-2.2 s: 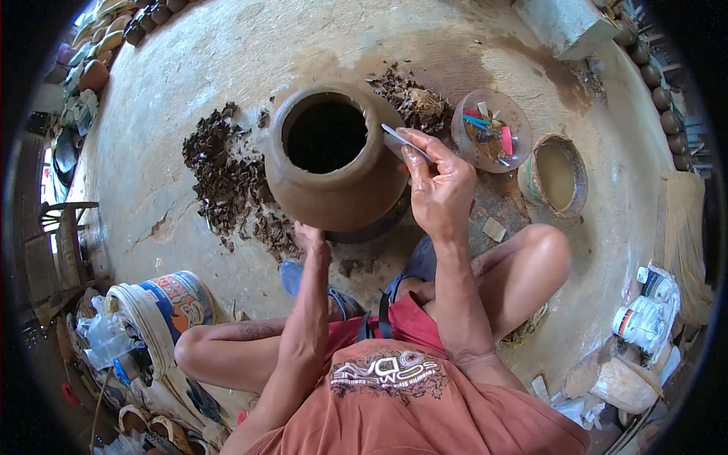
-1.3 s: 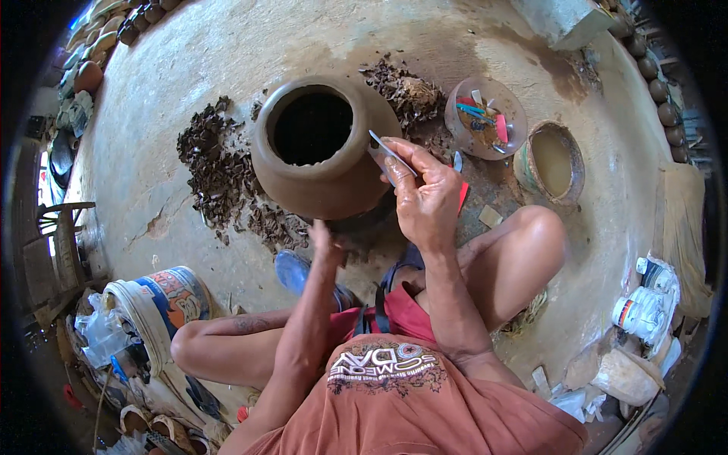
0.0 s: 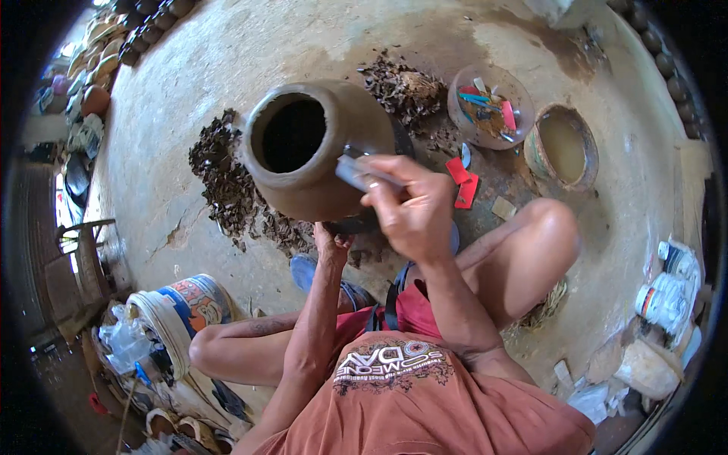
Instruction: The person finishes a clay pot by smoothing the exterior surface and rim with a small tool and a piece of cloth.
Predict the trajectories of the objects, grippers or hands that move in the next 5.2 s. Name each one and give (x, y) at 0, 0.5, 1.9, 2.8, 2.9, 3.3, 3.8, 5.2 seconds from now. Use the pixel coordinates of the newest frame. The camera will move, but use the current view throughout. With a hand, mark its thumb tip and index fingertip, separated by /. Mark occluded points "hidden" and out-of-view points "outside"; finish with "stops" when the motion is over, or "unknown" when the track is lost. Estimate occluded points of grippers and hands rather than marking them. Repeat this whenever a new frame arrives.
black pottery turntable: (347, 180) (358, 176) (358, 165) (358, 165) (358, 165) (358, 165) (358, 165) (349, 171)
thin gray scraper: (362, 174) (459, 95) hidden hidden hidden hidden hidden hidden
green plastic scraper: hidden hidden (493, 245) (493, 245) (494, 245) (495, 246) hidden (270, 149)
left hand: (320, 208)/(335, 208) (331, 213)/(346, 212) (117, 338)/(113, 330) (215, 312)/(214, 305) (221, 313)/(220, 305) (238, 323)/(239, 317) (274, 304)/(276, 297) (323, 193)/(335, 199)
right hand: (380, 173)/(372, 156) (462, 94)/(466, 90) (489, 202)/(494, 192) (493, 229)/(498, 224) (487, 229)/(491, 223) (503, 237)/(506, 231) (503, 236)/(506, 234) (356, 110)/(347, 104)

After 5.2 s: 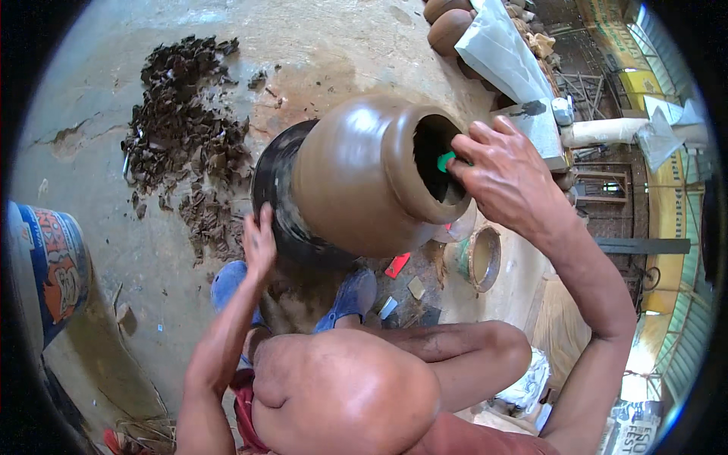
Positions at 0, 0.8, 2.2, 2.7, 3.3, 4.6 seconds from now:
brown clay pot: (378, 175) (386, 177) (384, 180) (393, 180) (384, 185) (382, 183)
black pottery turntable: (321, 195) (332, 196) (329, 196) (336, 202) (329, 200) (322, 200)
green plastic scraper: (447, 162) hidden hidden hidden hidden (482, 209)
left hand: (278, 201)/(275, 211) (265, 195)/(262, 200) (262, 186)/(262, 195) (278, 215)/(275, 224) (286, 236)/(283, 246) (290, 242)/(289, 258)
right hand: (479, 182)/(469, 169) (447, 176)/(450, 172) (445, 190)/(441, 183) (441, 185)/(439, 178) (444, 190)/(439, 184) (448, 189)/(436, 180)

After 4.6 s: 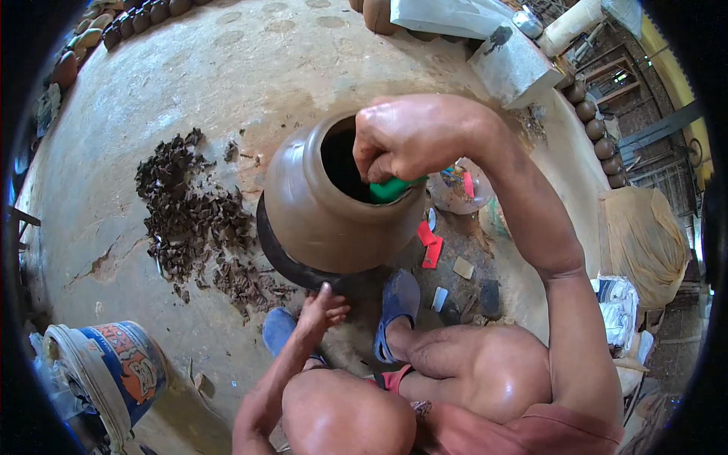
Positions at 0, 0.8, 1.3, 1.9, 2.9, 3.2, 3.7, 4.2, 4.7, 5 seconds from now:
brown clay pot: (344, 196) (326, 196) (313, 189) (317, 190) (301, 194) (293, 199) (299, 190) (293, 191) (290, 185) (281, 182)
black pottery turntable: (323, 227) (320, 230) (320, 229) (325, 232) (316, 230) (304, 237) (312, 236) (320, 230) (323, 227) (316, 227)
green plastic scraper: (390, 189) (388, 198) (398, 163) (467, 294) stops
left hand: (313, 276)/(322, 289) (310, 276)/(324, 291) (255, 244)/(256, 241) (259, 244)/(259, 242) (249, 230)/(248, 231) (249, 211)/(249, 214) (291, 276)/(298, 279) (294, 273)/(304, 281) (298, 275)/(311, 280) (283, 260)/(295, 262)
right hand: (384, 176)/(374, 172) (357, 174)/(350, 175) (377, 135)/(371, 132) (473, 253)/(469, 248) (491, 231)/(496, 214) (429, 232)/(411, 185) (413, 236)/(396, 183) (413, 248)/(397, 191) (405, 254)/(389, 196) (398, 256)/(386, 192)

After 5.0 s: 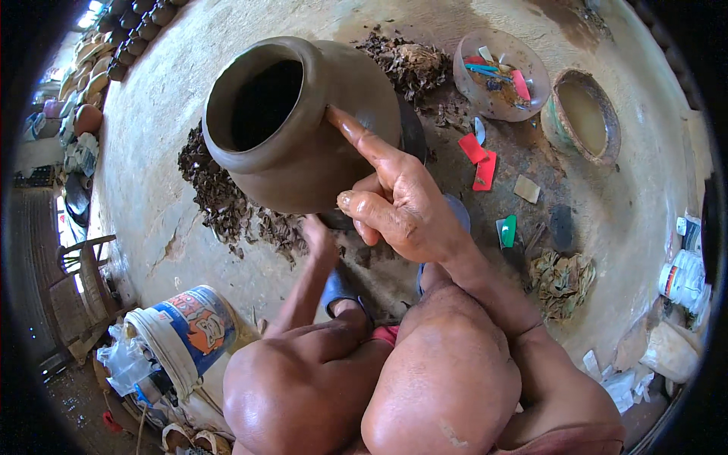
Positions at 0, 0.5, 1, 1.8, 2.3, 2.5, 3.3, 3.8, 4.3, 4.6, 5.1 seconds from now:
brown clay pot: (301, 126) (305, 127) (307, 123) (301, 125) (303, 121) (305, 121) (298, 124) (309, 125) (304, 122) (302, 127) (320, 119)
left hand: (319, 201)/(337, 200) (316, 206)/(338, 202) (344, 210)/(358, 211) (320, 193)/(334, 192) (311, 192)/(325, 191) (335, 201)/(347, 201) (297, 176)/(309, 176) (336, 197)/(350, 197) (360, 247)/(359, 235) (384, 275)/(387, 238) (340, 202)/(340, 195)
right hand: (354, 199)/(342, 119) (358, 217)/(346, 127) (347, 220)/(342, 123) (336, 238)/(342, 125) (309, 236)/(345, 115) (302, 241)/(346, 116) (342, 180)/(347, 116) (349, 220)/(352, 119) (335, 241)/(330, 134) (334, 244)/(334, 135) (344, 261)/(333, 155)

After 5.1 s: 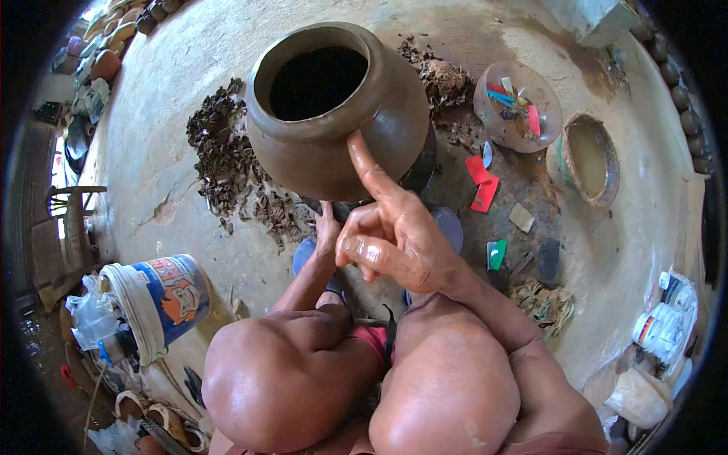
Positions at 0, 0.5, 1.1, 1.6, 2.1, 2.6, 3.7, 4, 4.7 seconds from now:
brown clay pot: (337, 113) (348, 116) (358, 114) (379, 110) (380, 107) (366, 104) (387, 109) (384, 112) (336, 116)
left hand: (340, 196)/(340, 190) (320, 193)/(318, 197) (297, 156)/(304, 155) (334, 201)/(343, 208) (322, 193)/(325, 198) (327, 196)/(333, 201) (335, 207)/(344, 213) (327, 207)/(333, 211) (305, 200)/(320, 203)
right hand: (351, 243)/(355, 142) (349, 152)/(303, 83) (383, 122)/(305, 53) (346, 122)/(249, 85) (307, 114)/(231, 71) (252, 90)/(232, 40) (304, 127)/(237, 83) (299, 111)/(242, 65) (561, 154)/(571, 143)

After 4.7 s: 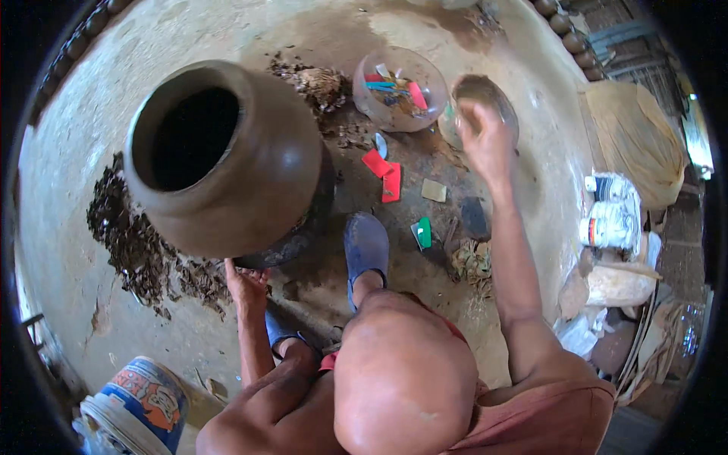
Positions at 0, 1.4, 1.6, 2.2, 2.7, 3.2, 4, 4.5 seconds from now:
brown clay pot: (224, 159) (270, 161) (284, 158) (281, 166) (277, 169) (282, 167) stops
small folded beige cloth: (433, 191) (150, 78) (131, 99) (146, 105) (138, 96) (133, 80) (153, 99) (154, 101)
left hand: (223, 256)/(238, 252) (190, 191)/(197, 191) (200, 188)/(209, 191) (236, 248)/(247, 254) (274, 262)/(282, 266) (224, 248)/(241, 252) (205, 228)/(218, 232) (213, 237)/(228, 241)
right hand: (457, 121)/(465, 107) (255, 49)/(217, 34) (216, 80)/(185, 72) (246, 95)/(210, 76) (222, 104)/(229, 84) (241, 75)/(219, 60) (279, 88)/(226, 76) (291, 77)/(241, 65)

